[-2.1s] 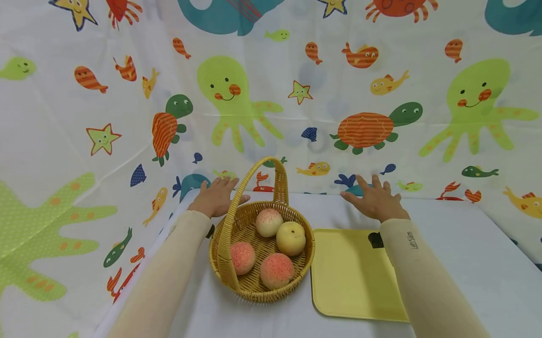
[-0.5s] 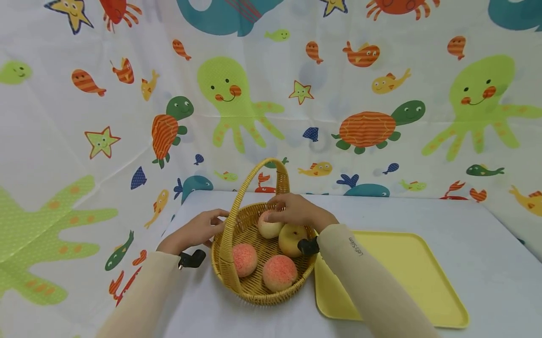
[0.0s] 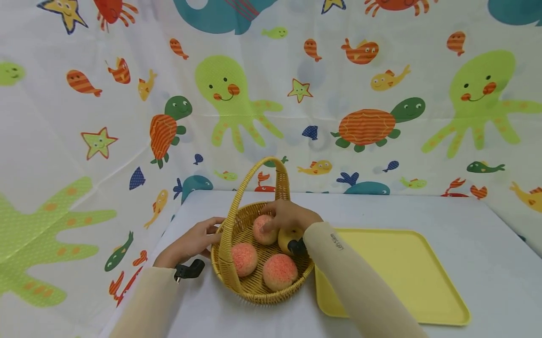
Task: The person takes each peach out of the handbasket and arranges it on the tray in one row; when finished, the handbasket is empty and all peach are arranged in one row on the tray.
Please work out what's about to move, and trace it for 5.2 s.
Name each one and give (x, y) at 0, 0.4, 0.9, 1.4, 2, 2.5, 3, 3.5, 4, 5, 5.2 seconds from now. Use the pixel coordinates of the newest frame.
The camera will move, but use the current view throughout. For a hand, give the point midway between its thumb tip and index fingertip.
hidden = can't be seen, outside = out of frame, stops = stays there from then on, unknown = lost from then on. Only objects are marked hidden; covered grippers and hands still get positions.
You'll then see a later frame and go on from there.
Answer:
pink and cream peach: (266, 229) (265, 230) (262, 226) (271, 219) (309, 217) (331, 225) (334, 236) (330, 244) (330, 246) stops
right hand: (255, 221) (253, 227) (250, 223) (260, 215) (301, 212) (324, 219) (328, 230) (324, 238) (322, 240) (322, 245) (322, 245)

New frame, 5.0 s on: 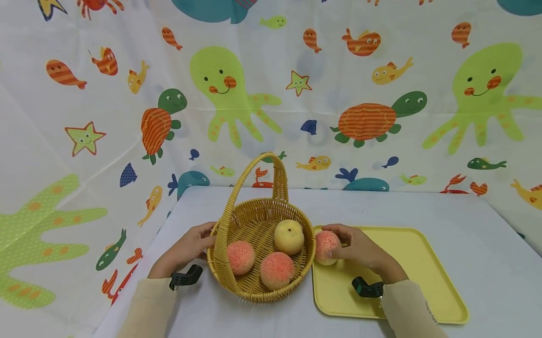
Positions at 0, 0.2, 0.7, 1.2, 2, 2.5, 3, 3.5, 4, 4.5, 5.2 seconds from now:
yellow peach with red blush: (289, 237) (289, 237) (289, 237) (289, 237) (289, 237) (289, 237) (289, 237) (289, 237) (271, 234) (261, 233) (262, 229)
right hand: (320, 242) (320, 242) (320, 241) (321, 239) (325, 230) (315, 217) (287, 207) (274, 213) (263, 230) (256, 230) (252, 228)

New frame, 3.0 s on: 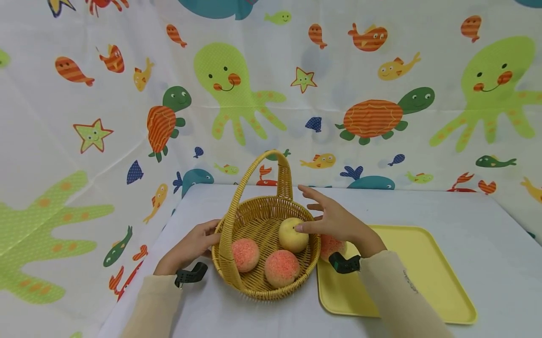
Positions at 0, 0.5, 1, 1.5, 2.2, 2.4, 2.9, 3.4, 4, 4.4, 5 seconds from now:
yellow peach with red blush: (293, 235) (293, 235) (275, 232) (265, 231) (266, 227) (265, 223) (265, 222) (268, 222) (292, 216) (317, 214) (350, 222)
right hand: (292, 205) (278, 211) (268, 228) (261, 228) (257, 226) (255, 221) (255, 221) (258, 221) (282, 212) (309, 209) (343, 217)

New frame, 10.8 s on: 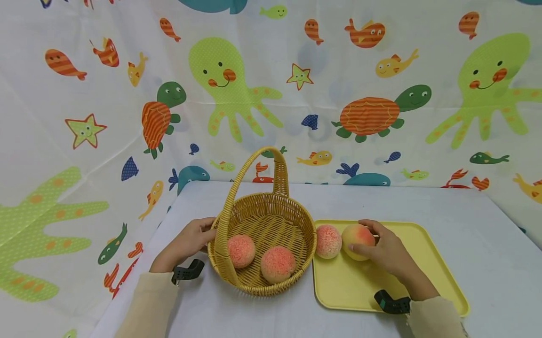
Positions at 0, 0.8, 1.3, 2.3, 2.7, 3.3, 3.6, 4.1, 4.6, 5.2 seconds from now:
large pink peach: (278, 264) (278, 264) (278, 264) (278, 264) (278, 264) (277, 265) (276, 265) (277, 254) (310, 230) (367, 223)
right hand: (350, 234) (351, 232) (350, 225) (272, 236) (260, 252) (260, 263) (263, 265) (264, 254) (298, 227) (357, 216)

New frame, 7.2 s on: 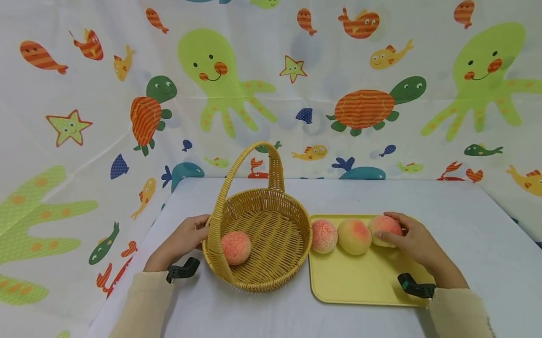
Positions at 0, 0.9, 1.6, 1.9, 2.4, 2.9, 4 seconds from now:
right hand: (378, 225) (379, 226) (378, 227) (377, 228) (376, 228) (376, 228) (307, 197)

